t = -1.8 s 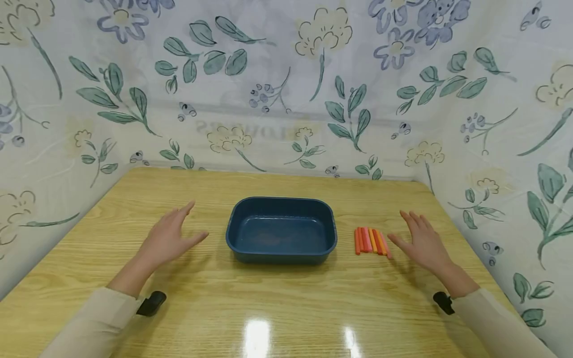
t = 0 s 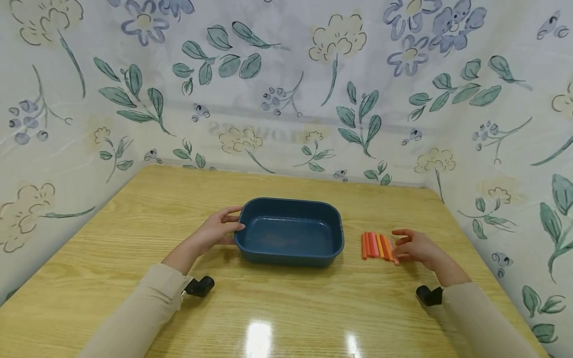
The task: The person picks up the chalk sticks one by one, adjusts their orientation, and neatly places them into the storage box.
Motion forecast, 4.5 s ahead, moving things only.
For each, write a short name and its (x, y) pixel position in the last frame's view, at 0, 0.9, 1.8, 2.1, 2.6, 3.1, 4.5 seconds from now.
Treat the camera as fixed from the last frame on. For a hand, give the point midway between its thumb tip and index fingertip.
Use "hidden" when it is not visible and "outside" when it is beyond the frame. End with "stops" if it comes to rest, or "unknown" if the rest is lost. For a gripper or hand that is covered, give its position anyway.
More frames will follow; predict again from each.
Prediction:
pink chalk stick: (393, 252) (397, 252) (394, 237) (389, 232) (381, 225) (372, 217) (336, 203)
right hand: (375, 241) (375, 243) (376, 227) (373, 221) (366, 215) (357, 208) (321, 194)

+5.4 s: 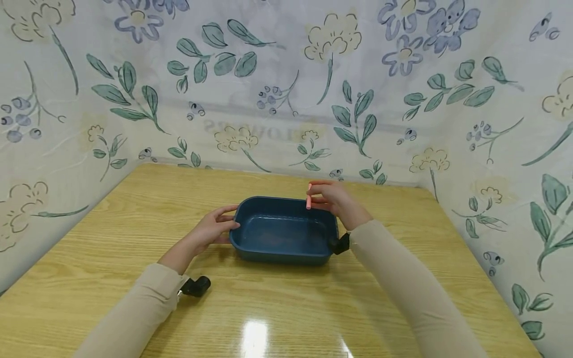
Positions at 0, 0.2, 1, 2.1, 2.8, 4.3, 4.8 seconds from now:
pink chalk stick: (309, 196) (302, 196) (274, 199) (256, 213) (258, 225) stops
right hand: (293, 188) (287, 188) (260, 192) (242, 209) (244, 220) (239, 209) (241, 199)

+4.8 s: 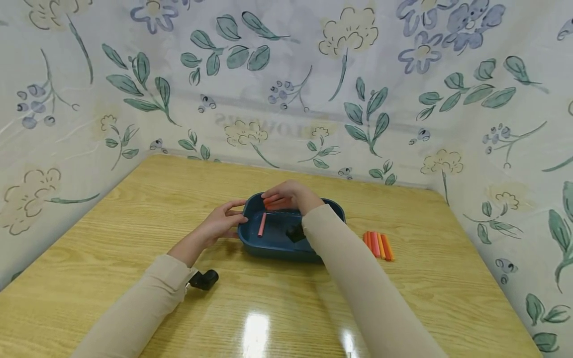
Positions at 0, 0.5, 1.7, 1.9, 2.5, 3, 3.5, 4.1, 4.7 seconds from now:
right hand: (250, 195) (257, 188) (289, 179) (293, 179) (307, 185) (321, 192) (340, 196) (360, 205) (374, 216)

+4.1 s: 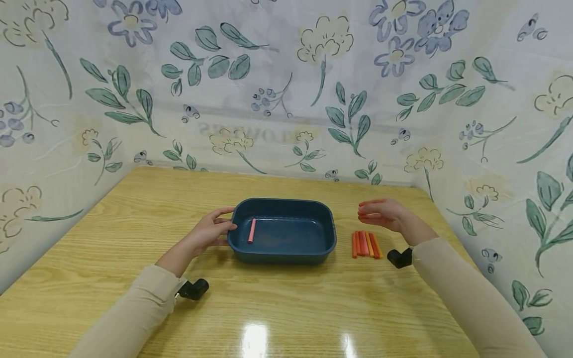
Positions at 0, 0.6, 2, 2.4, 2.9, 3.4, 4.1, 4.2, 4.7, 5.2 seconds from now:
orange chalk stick: (378, 246) (378, 246) (379, 248) (377, 240) (376, 233) (369, 226) (358, 214) (357, 211) (344, 208) (333, 204)
right hand: (345, 206) (360, 216) (359, 241) (360, 234) (355, 227) (352, 220) (342, 209) (340, 208) (328, 203) (317, 200)

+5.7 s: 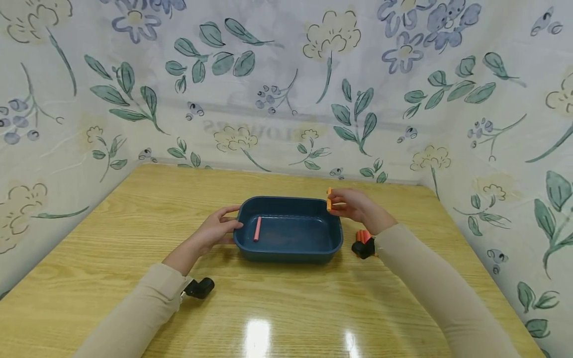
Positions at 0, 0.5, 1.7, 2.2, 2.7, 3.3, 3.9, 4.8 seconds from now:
orange chalk stick: (329, 200) (315, 196) (283, 198) (270, 202) (265, 216) (264, 226) stops
right hand: (313, 195) (298, 193) (269, 195) (255, 201) (250, 214) (250, 223) (252, 221) (260, 195)

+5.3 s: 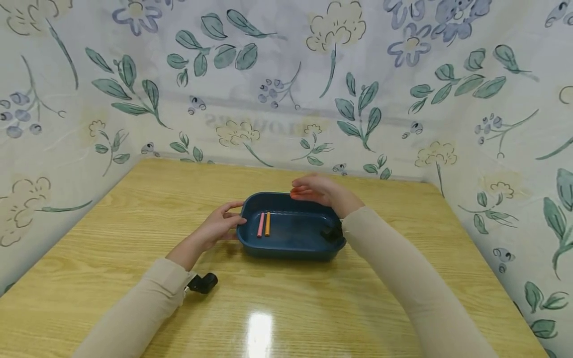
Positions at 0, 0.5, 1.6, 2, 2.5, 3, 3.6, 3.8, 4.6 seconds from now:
right hand: (278, 183) (301, 192) (358, 216) (367, 224) (374, 229) (369, 233) (362, 238) (362, 238) (365, 229)

